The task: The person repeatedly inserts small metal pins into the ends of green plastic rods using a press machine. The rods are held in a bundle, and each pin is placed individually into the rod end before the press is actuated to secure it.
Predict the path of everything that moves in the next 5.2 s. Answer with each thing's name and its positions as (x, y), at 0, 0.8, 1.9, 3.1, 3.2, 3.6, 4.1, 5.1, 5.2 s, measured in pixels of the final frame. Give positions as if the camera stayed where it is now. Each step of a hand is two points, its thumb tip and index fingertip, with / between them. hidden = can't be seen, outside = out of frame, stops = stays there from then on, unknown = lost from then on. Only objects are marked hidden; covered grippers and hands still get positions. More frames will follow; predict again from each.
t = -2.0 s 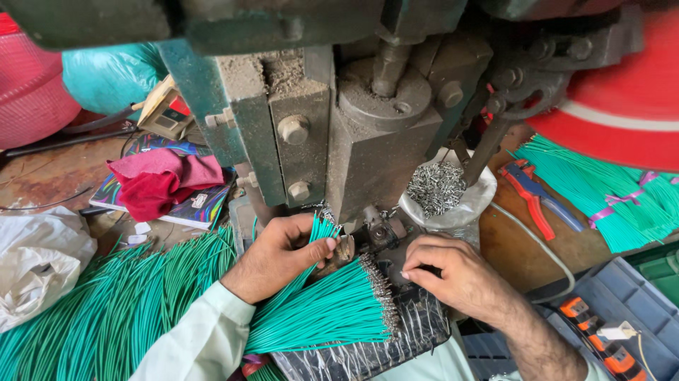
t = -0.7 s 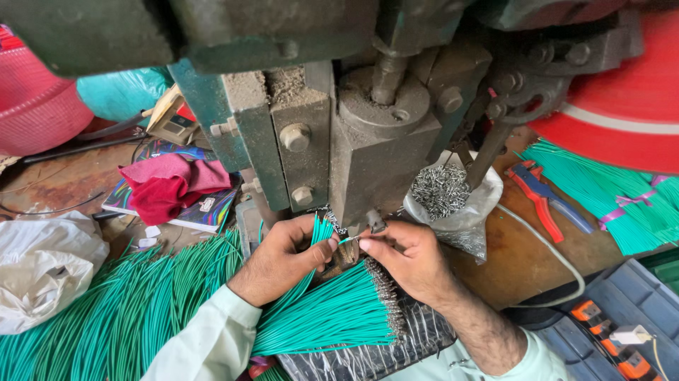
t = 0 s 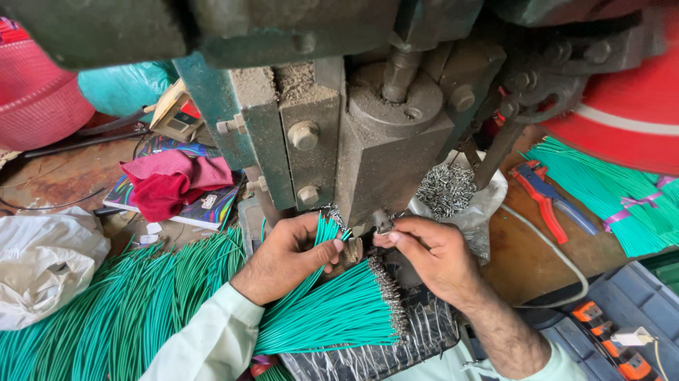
right hand: (392, 240)/(383, 232) (368, 243)/(364, 237) (425, 278)/(412, 268) (390, 240)/(379, 237) (376, 238)/(373, 235) (368, 240)/(372, 240) (395, 253)/(390, 245) (368, 239)/(369, 240) (369, 235)/(369, 236)

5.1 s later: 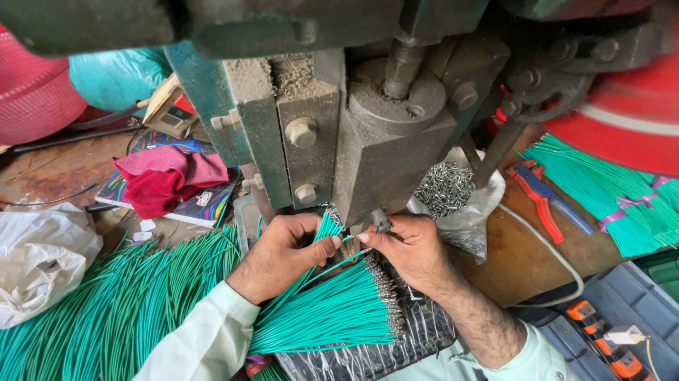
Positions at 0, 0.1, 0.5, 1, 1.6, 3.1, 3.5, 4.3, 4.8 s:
right hand: (365, 238)/(366, 239) (366, 234)/(366, 235) (397, 255)/(390, 249) (415, 246)/(415, 235) (366, 238)/(367, 239) (366, 237)/(367, 238) (370, 247)/(365, 238) (387, 234)/(378, 227) (367, 234)/(364, 230)

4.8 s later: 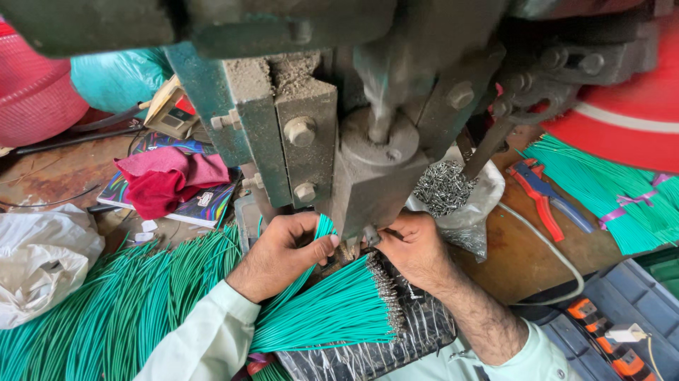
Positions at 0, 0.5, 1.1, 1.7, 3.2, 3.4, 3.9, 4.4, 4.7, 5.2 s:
left hand: (337, 241)/(335, 247) (343, 257)/(339, 246) (337, 245)/(338, 247) (337, 242)/(332, 251) (337, 241)/(334, 248) (338, 250)/(340, 246) (336, 244)/(334, 242) stops
right hand: (368, 234)/(364, 230) (411, 279)/(405, 266) (391, 235)/(381, 232) (367, 234)/(363, 232) (369, 234)/(365, 231) (373, 250)/(366, 241) (402, 243)/(396, 242) (366, 237)/(369, 239) (366, 237)/(367, 237) (417, 265)/(415, 258)

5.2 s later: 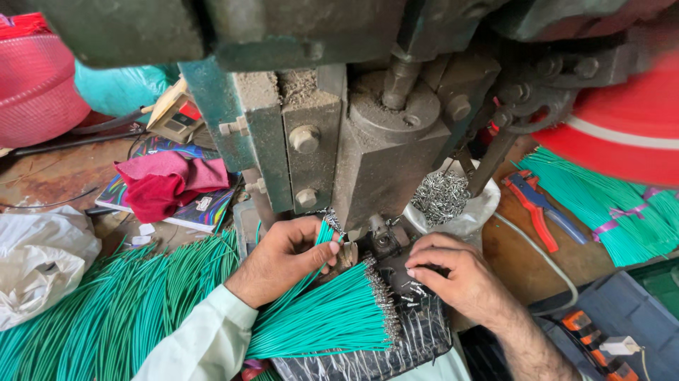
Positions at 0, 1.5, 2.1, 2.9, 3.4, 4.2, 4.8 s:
left hand: (336, 248)/(338, 249) (334, 251)/(334, 251) (334, 247)/(329, 256) (335, 252)/(336, 251) (333, 257)/(334, 253) (337, 251)/(336, 254) (343, 265)/(338, 255)
right hand: (414, 272)/(412, 265) (404, 253)/(398, 252) (364, 244)/(364, 243) (399, 259)/(394, 251) (363, 243)/(366, 246) (362, 243)/(362, 244) (389, 262)/(379, 254)

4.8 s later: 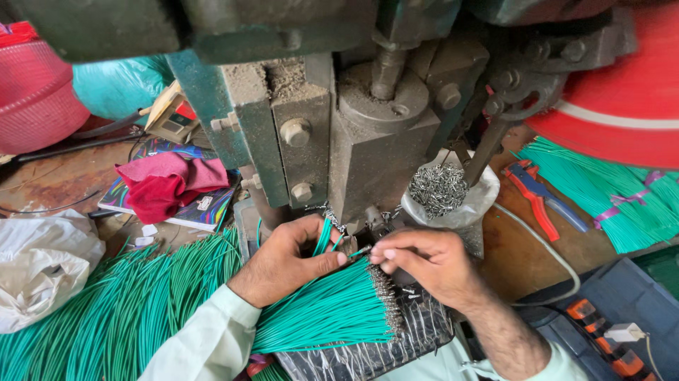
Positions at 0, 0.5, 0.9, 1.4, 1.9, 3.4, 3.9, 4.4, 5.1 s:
left hand: (342, 259)/(337, 249) (333, 244)/(335, 246) (332, 243)/(331, 246) (334, 242)/(332, 246) (333, 241)/(332, 246) (335, 247)/(332, 249) (332, 248)/(328, 251) (340, 267)/(336, 252) (335, 244)/(330, 251)
right hand: (389, 255)/(378, 247) (397, 238)/(390, 234) (370, 235)/(368, 233) (370, 261)/(363, 254) (384, 232)/(374, 229) (392, 239)/(385, 234) (362, 237)/(364, 237) (406, 276)/(397, 270) (386, 236)/(379, 232)

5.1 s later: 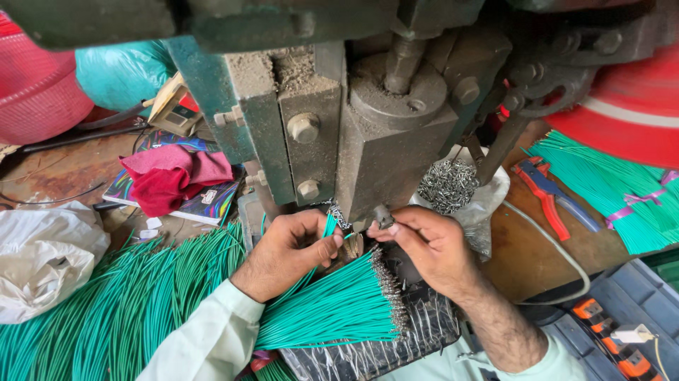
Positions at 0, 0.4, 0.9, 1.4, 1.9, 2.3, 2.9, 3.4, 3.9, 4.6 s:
right hand: (392, 233)/(385, 229) (368, 236)/(369, 235) (386, 254)/(378, 247) (403, 259)/(399, 253) (407, 243)/(395, 241) (376, 233)/(374, 231) (377, 242)/(372, 238) (469, 187)/(460, 178) (431, 259)/(421, 250) (371, 235)/(373, 234)

